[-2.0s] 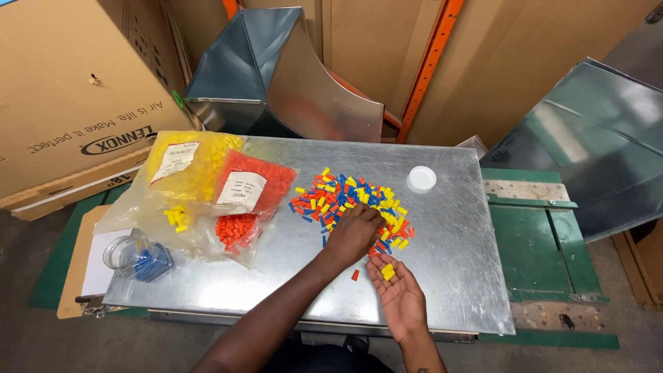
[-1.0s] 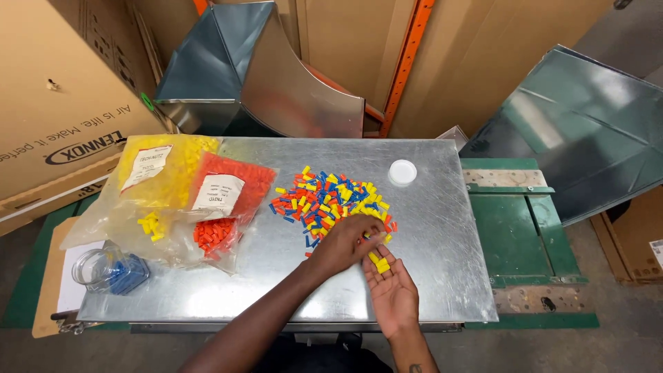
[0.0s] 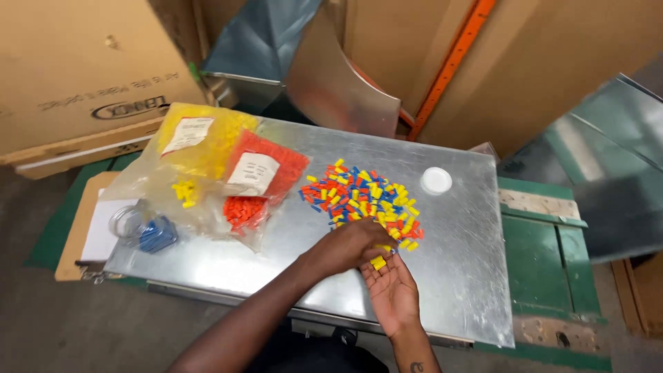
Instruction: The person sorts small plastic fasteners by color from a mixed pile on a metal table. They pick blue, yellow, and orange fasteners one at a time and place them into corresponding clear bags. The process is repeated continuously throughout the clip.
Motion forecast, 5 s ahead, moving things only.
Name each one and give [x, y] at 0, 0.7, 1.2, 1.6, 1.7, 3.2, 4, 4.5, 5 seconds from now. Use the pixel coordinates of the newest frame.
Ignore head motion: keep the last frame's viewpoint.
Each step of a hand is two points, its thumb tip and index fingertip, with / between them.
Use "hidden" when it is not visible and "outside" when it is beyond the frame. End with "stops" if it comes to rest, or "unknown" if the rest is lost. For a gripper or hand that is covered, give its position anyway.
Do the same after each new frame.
handful of yellow fasteners: [378, 261] [231, 251] [181, 194] hidden hidden hidden hidden hidden hidden
handful of yellow fasteners: hidden hidden hidden hidden hidden hidden [344, 267] [348, 277] [367, 278]
left hand: [387, 250]/[396, 243] [182, 222]/[186, 208] [150, 210]/[142, 183] [162, 213]/[160, 189] [168, 218]/[170, 200] [333, 223]/[336, 211] [327, 234]/[323, 231] [327, 243]/[333, 236] [360, 244]/[369, 238]
right hand: [396, 256]/[383, 246] [239, 241]/[227, 237] [195, 175]/[181, 180] [193, 177]/[177, 185] [199, 195]/[183, 193] [348, 234]/[351, 226] [349, 253]/[336, 244] [360, 267]/[346, 260] [378, 272]/[364, 260]

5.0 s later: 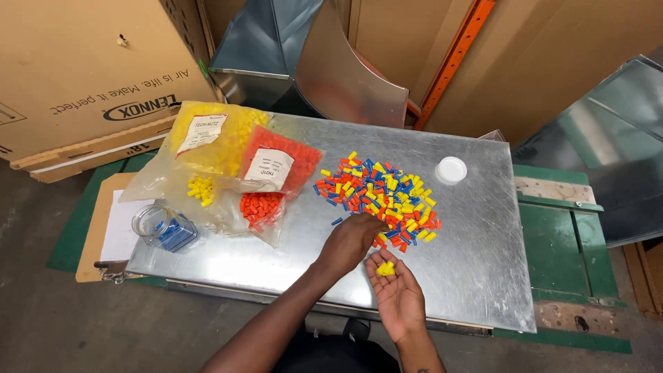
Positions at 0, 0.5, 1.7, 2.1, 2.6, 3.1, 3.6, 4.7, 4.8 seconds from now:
handful of yellow fasteners: [386, 268] [395, 275] [388, 261] [318, 261] [217, 220] hidden hidden hidden hidden
left hand: [378, 234]/[387, 228] [376, 240]/[390, 235] [383, 257]/[393, 250] [292, 246]/[302, 239] [184, 232]/[176, 213] [183, 227]/[178, 210] [272, 235]/[275, 225] [341, 227]/[343, 223] [339, 226]/[342, 222]
right hand: [398, 262]/[382, 251] [409, 268]/[394, 260] [400, 255]/[390, 247] [327, 245]/[314, 243] [230, 197]/[209, 205] [217, 163]/[213, 179] [308, 234]/[305, 226] [364, 237]/[361, 228] [364, 237]/[361, 228]

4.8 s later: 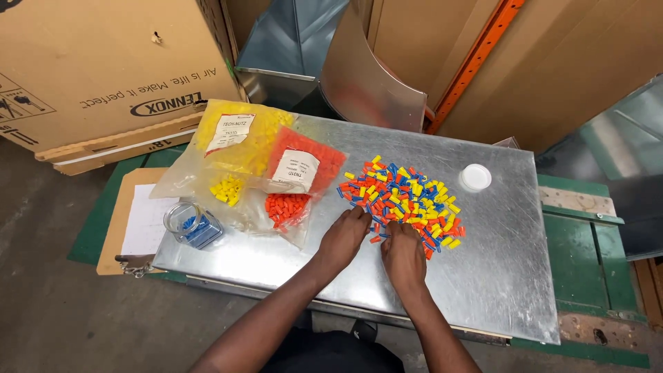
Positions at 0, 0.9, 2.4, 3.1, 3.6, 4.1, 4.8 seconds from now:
handful of blue fasteners: hidden hidden [422, 265] [412, 279] [410, 278] [418, 277] [419, 282]
left hand: [366, 230]/[369, 225] [351, 229]/[359, 220] [383, 224]/[385, 218] [387, 226]/[394, 224] [384, 231]/[396, 220] [409, 234]/[416, 226] [400, 222]/[408, 217]
right hand: [391, 241]/[388, 232] [389, 242]/[385, 234] [427, 254]/[415, 245] [416, 267]/[405, 258] [414, 267]/[404, 257] [428, 265]/[414, 257] [431, 270]/[415, 263]

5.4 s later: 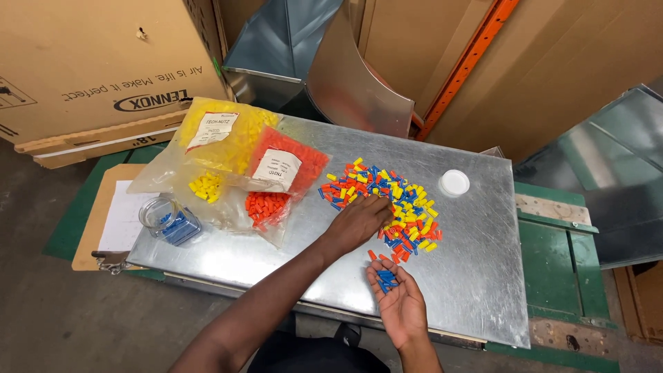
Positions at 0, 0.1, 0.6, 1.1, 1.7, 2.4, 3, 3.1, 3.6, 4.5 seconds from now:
handful of blue fasteners: [387, 280] [386, 277] [333, 260] [209, 206] [143, 188] hidden hidden hidden hidden hidden
small bunch of orange fasteners: hidden hidden hidden hidden hidden hidden [348, 232] [348, 232] [366, 250] hidden
left hand: [386, 224]/[390, 217] [389, 234]/[392, 227] [311, 250]/[321, 244] [142, 227]/[141, 217] [113, 211]/[108, 201] [178, 216]/[174, 213] [339, 241]/[344, 226] [349, 245]/[355, 225] [361, 253]/[371, 234] [356, 247]/[360, 241]
right hand: [399, 268]/[384, 261] [397, 265]/[383, 258] [343, 246]/[334, 243] [215, 185]/[196, 190] [143, 159]/[129, 174] [216, 219]/[210, 217] [390, 263]/[396, 251] [390, 266]/[403, 250] [372, 261]/[377, 242] [362, 254]/[359, 243]

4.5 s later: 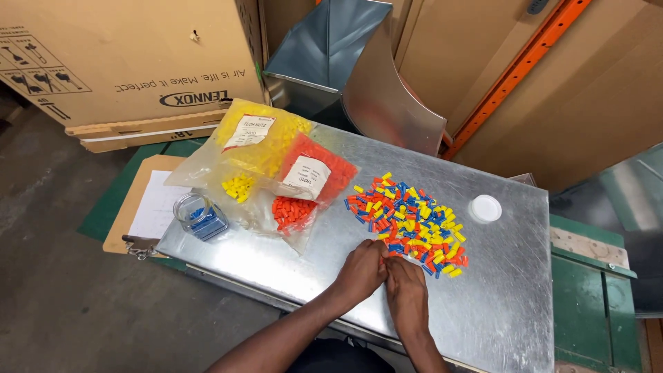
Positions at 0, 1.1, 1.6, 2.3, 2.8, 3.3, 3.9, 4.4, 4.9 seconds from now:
handful of orange fasteners: hidden hidden hidden hidden [416, 291] hidden hidden [382, 259] [313, 215]
left hand: [381, 264]/[385, 259] [375, 257]/[380, 254] [347, 254]/[354, 244] [327, 233]/[330, 217] [375, 249]/[381, 235] [371, 242]/[381, 232] [358, 246]/[368, 235] [341, 263]/[350, 251] [341, 268]/[348, 259]
right hand: [387, 272]/[384, 260] [391, 275]/[384, 270] [391, 274]/[382, 262] [412, 264]/[416, 258] [429, 282]/[419, 275] [390, 260]/[401, 260] [403, 256]/[400, 259] [385, 243]/[375, 242] [305, 199]/[298, 195]

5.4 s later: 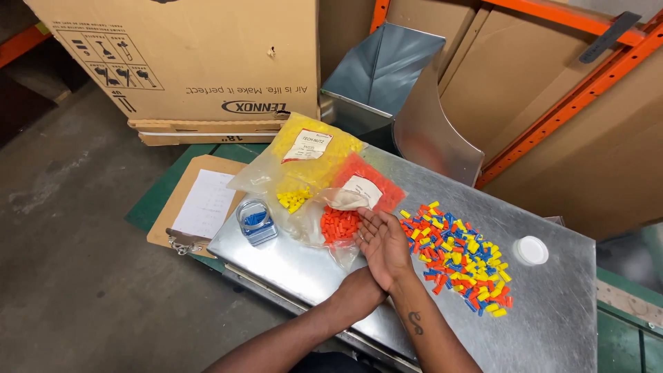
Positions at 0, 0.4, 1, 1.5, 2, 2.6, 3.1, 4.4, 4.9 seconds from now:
small bunch of orange fasteners: hidden hidden hidden hidden [439, 291] [427, 289] [398, 271] hidden hidden
left hand: [383, 289]/[385, 290] [363, 271]/[376, 270] [360, 234]/[367, 227] [428, 283]/[437, 276] [429, 284]/[431, 282] [420, 286]/[420, 282] [396, 266]/[396, 263] [410, 252]/[418, 244] [411, 250]/[418, 242]
right hand: [381, 210]/[360, 205] [429, 246]/[413, 238] [454, 301]/[461, 289] [434, 289]/[441, 273] [437, 295]/[436, 282] [428, 294]/[424, 286] [396, 272]/[403, 261] [431, 281]/[432, 266] [430, 284]/[432, 279]

